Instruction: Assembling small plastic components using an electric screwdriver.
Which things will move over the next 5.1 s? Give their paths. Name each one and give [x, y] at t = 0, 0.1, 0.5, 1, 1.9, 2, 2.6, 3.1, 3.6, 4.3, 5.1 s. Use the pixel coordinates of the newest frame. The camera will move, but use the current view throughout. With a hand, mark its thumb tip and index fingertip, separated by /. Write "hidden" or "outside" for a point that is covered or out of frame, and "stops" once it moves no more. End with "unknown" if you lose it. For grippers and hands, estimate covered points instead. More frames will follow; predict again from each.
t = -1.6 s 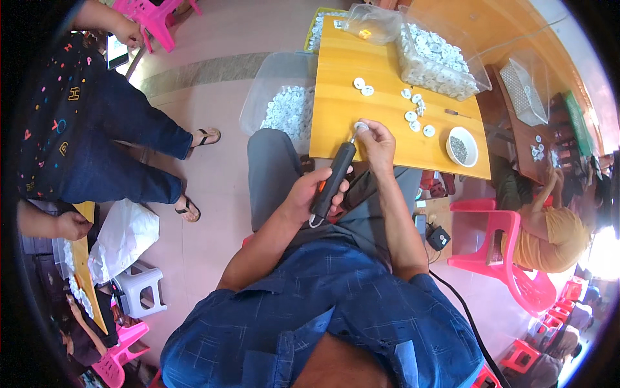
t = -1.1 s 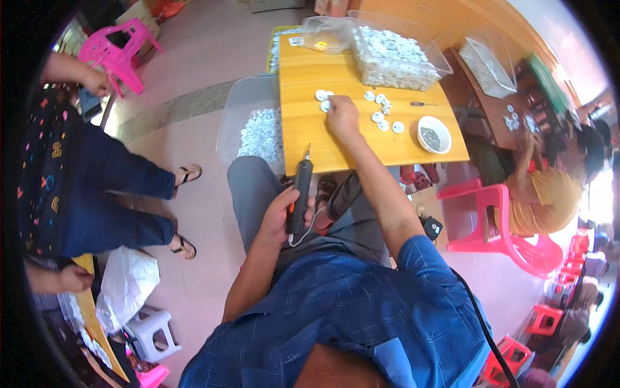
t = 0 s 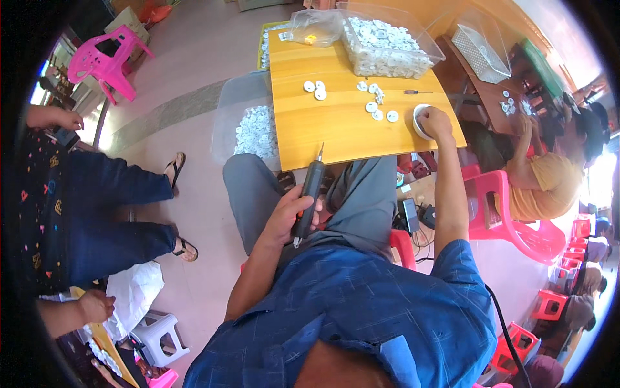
right hand: [423, 117]/[425, 117] [424, 116]/[426, 116] [425, 113]/[429, 113] [422, 117]/[426, 116] [328, 116]/[330, 118] [321, 121]/[321, 123] [324, 123]/[322, 125] [326, 123]/[324, 124] [316, 129]/[319, 128] [345, 119]/[346, 111] [371, 106]/[375, 103]

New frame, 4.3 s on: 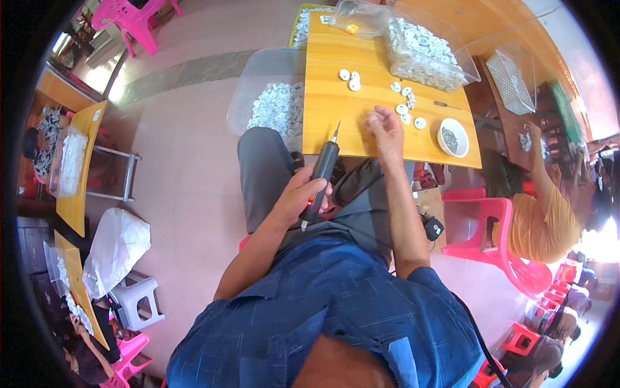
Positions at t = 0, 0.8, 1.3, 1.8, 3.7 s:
small white plastic disc: [401, 109] [399, 107] [358, 112] [350, 115] [339, 123]
right hand: [372, 115]/[374, 107] [398, 107]/[402, 105] [354, 113]/[355, 104] [345, 116]/[346, 111] [339, 124]/[334, 117]

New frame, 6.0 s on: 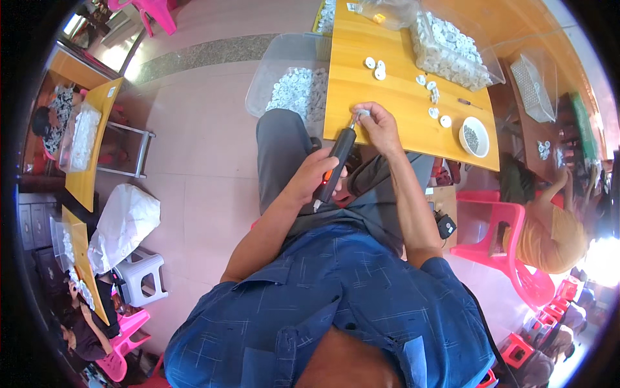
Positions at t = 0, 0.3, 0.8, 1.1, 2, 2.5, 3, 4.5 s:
small white plastic disc: [363, 113] [363, 113] [364, 111] [367, 103] [381, 49] stops
left hand: [336, 160]/[344, 159] [335, 158]/[344, 158] [332, 152]/[348, 154] [327, 149]/[351, 151] [323, 148]/[340, 146] [328, 159]/[343, 155] [328, 159]/[337, 164] [332, 163]/[341, 158]
right hand: [360, 114]/[355, 109] [360, 113]/[354, 109] [361, 113]/[357, 105] [365, 108]/[364, 95] [386, 78]/[397, 62] [565, 217]/[578, 192] [562, 280]/[568, 277] [475, 129]/[476, 131]

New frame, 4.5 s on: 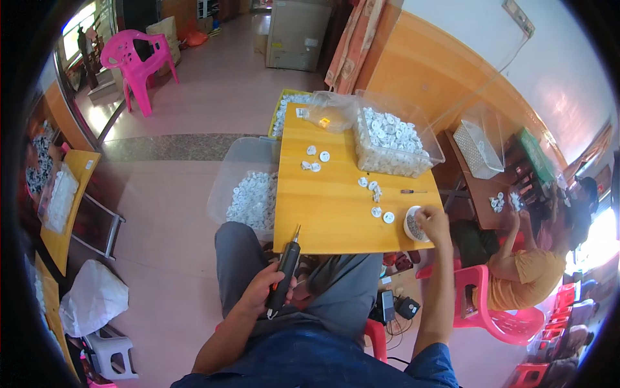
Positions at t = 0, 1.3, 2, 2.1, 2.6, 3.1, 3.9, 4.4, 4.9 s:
small white plastic disc: [388, 217] [388, 217] [388, 217] [388, 217] [388, 217] [388, 217] [386, 214] [356, 221] [313, 224]
right hand: [416, 214]/[418, 215] [414, 205]/[417, 207] [313, 212]/[315, 210] [312, 212]/[313, 210] [308, 220]/[308, 218] [305, 226]/[304, 224] [385, 217]/[387, 211] [353, 222]/[352, 215] [311, 223]/[309, 216]

